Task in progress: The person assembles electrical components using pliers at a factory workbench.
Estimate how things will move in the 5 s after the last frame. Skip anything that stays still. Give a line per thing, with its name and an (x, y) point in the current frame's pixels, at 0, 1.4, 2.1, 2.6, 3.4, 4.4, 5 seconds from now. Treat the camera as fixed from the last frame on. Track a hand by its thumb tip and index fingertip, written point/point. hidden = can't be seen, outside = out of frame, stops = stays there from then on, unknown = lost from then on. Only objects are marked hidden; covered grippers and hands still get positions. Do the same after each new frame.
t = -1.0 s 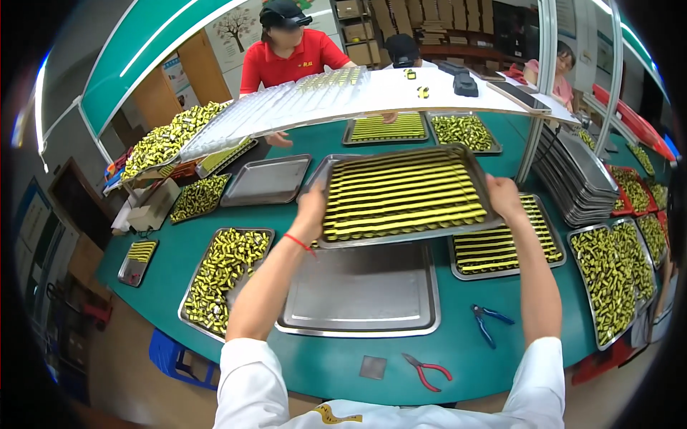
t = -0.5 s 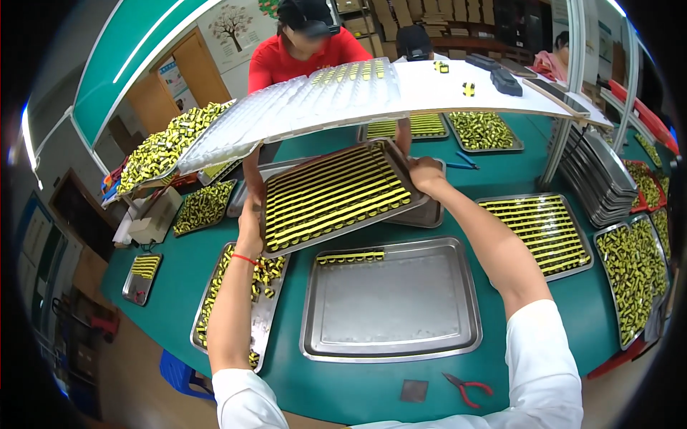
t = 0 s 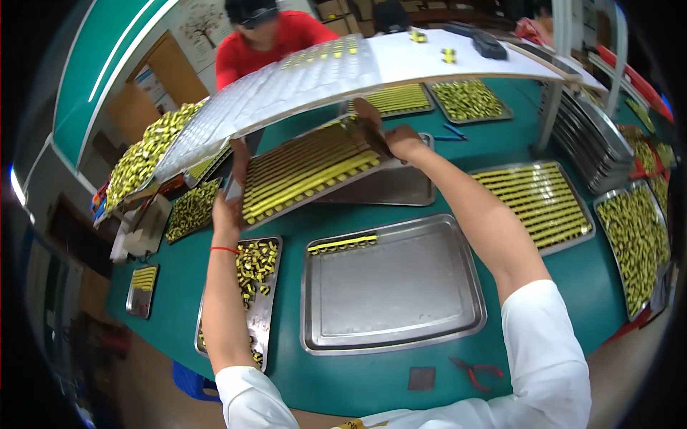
metal tray with rows of yellow-black components: (528, 207) (528, 210) (524, 208) (520, 205) (503, 195) (314, 177) (310, 150)
left hand: (229, 188)/(250, 191) (475, 207)/(473, 213) (476, 196)/(476, 208) (462, 189)/(459, 202) (427, 181)/(431, 195) (235, 198)/(249, 207) (226, 188)/(239, 190)
right hand: (391, 131)/(400, 147) (595, 179)/(584, 194) (580, 195)/(580, 206) (580, 206)/(579, 211) (576, 186)/(576, 204) (384, 126)/(396, 144) (387, 119)/(391, 136)

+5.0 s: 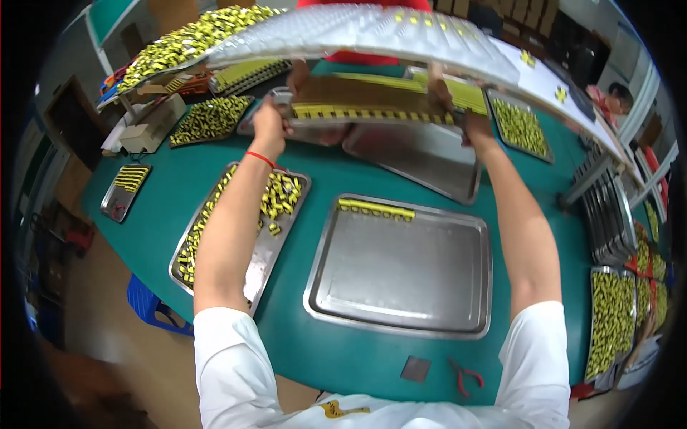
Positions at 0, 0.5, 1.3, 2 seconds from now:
red-handled pliers: (464, 375) (464, 375) (496, 353) (470, 356)
left hand: (266, 102)/(278, 110) (404, 354)/(412, 333) (426, 365)/(438, 351) (272, 197)/(269, 197)
right hand: (458, 108)/(453, 124) (475, 346)/(480, 334) (498, 353)/(497, 338) (469, 359)/(463, 349)

